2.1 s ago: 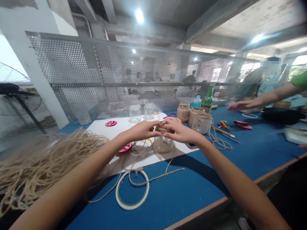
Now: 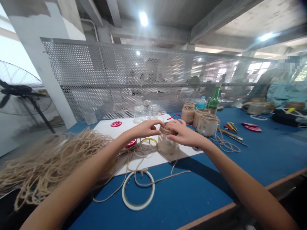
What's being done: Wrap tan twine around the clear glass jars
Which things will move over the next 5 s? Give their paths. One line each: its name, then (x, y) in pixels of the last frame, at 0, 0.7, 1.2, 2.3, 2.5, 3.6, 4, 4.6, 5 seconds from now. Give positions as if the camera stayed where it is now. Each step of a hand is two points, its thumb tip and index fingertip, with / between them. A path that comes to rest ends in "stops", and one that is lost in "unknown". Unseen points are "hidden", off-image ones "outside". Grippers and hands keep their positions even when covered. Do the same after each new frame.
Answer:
clear glass jar with twine-wrapped neck: (168, 142) (168, 141) (170, 143) (169, 142) (168, 142) (177, 129) (185, 116) (168, 123) (157, 135)
tan twine strand: (140, 143) (140, 143) (143, 147) (143, 148) (143, 147) (151, 135) (154, 124) (141, 123) (141, 139)
thin tape ring with yellow core: (148, 144) (148, 144) (148, 144) (148, 144) (148, 144) (144, 148) (143, 137) (123, 127) (118, 130)
left hand: (161, 133)/(164, 130) (163, 135)/(164, 131) (170, 136)/(170, 133) (167, 136)/(167, 132) (167, 137)/(168, 130) (142, 141)/(141, 140) (137, 127)/(139, 127) (124, 122)/(126, 121) (123, 129)/(123, 121)
right hand: (166, 136)/(169, 137) (176, 136)/(173, 136) (170, 136)/(170, 136) (170, 137)/(170, 137) (171, 136)/(169, 137) (190, 125)/(184, 126) (201, 110)/(193, 110) (177, 118)/(174, 118) (163, 131)/(163, 132)

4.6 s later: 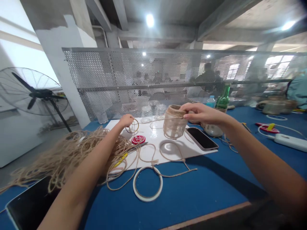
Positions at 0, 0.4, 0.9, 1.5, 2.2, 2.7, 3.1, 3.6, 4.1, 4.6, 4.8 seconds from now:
clear glass jar with twine-wrapped neck: (175, 122) (165, 134) (164, 137) (164, 136) (164, 137) (164, 138) (166, 138) (166, 141) (165, 139) (167, 140) (168, 140)
tan twine strand: (149, 122) (149, 137) (155, 142) (155, 141) (155, 141) (141, 145) (141, 147) stops
thin tape ring with yellow core: (132, 126) (127, 128) (138, 131) stops
left hand: (133, 121)/(135, 120) (133, 128)/(132, 120) (160, 140)/(156, 143) (158, 135)/(156, 129) (159, 134)/(160, 132) (162, 135)/(164, 131) (161, 135)/(164, 132) (166, 138)/(167, 136) (161, 136)/(165, 132) (166, 137)/(167, 135) (168, 138)/(169, 133)
right hand: (184, 117)/(181, 118) (171, 130)/(170, 130) (170, 134)/(170, 135) (171, 134)/(170, 136) (170, 133)/(168, 135) (167, 133)/(169, 136) (172, 134)/(172, 136) (168, 137)/(170, 138) (172, 136)/(171, 136) (169, 135)/(173, 137) (170, 135)/(173, 137)

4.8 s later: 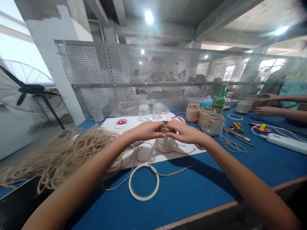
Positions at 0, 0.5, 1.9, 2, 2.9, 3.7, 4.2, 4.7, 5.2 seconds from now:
left hand: (165, 136)/(166, 132) (159, 134)/(162, 130) (160, 132)/(162, 131) (161, 133)/(162, 131) (160, 132)/(165, 126) (167, 133)/(167, 130) (164, 131)/(166, 123) (161, 134)/(162, 131) (163, 134)/(164, 131)
right hand: (167, 134)/(170, 136) (169, 134)/(170, 135) (171, 134)/(170, 135) (170, 133)/(169, 134) (172, 133)/(172, 134) (170, 131)/(171, 132) (172, 130)/(175, 133) (170, 132)/(169, 135) (168, 133)/(168, 133)

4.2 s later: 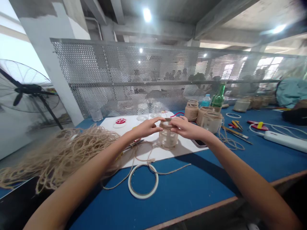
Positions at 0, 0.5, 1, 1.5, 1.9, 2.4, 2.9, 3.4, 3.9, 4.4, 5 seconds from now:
left hand: (163, 129)/(165, 122) (160, 133)/(161, 129) (162, 132)/(164, 130) (160, 132)/(165, 126) (159, 131)/(162, 127) (159, 131)/(162, 127) (161, 134)/(164, 127) (157, 132)/(161, 125) (157, 131)/(159, 127) (160, 134)/(163, 127) (158, 131)/(162, 124)
right hand: (171, 129)/(174, 132) (169, 131)/(168, 133) (167, 132)/(167, 132) (169, 132)/(169, 132) (170, 131)/(170, 132) (170, 132)/(168, 131) (166, 133)/(167, 133) (169, 130)/(167, 130) (169, 130)/(166, 129) (166, 133)/(166, 131) (172, 133)/(170, 131)

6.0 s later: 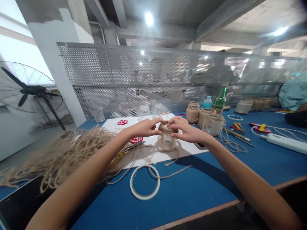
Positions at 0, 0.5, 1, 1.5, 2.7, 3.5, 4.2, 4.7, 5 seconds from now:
right hand: (170, 136)/(170, 135) (173, 135)/(171, 134) (174, 135)/(169, 130) (169, 132)/(171, 133) (167, 133)/(169, 132) (170, 134)/(170, 132) (168, 133)/(166, 130) stops

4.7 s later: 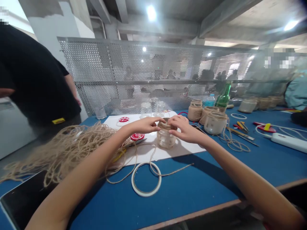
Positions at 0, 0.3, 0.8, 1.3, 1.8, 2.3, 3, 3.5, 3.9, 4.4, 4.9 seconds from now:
clear glass jar with twine-wrapped neck: (166, 134) (166, 134) (168, 134) (169, 135) (169, 135) (170, 136) (171, 135) (172, 136) (172, 135) stops
tan twine strand: (137, 146) (136, 146) (136, 147) (136, 147) (136, 147) (136, 147) (136, 148) (136, 148) (136, 148) (157, 140) (158, 135)
right hand: (169, 131)/(168, 129) (170, 131)/(168, 129) (170, 131)/(171, 130) (172, 132)/(174, 133) (171, 132)/(172, 132) (170, 132)/(169, 131) (173, 133)/(171, 131) (169, 131)/(172, 131) (171, 132)/(176, 133) stops

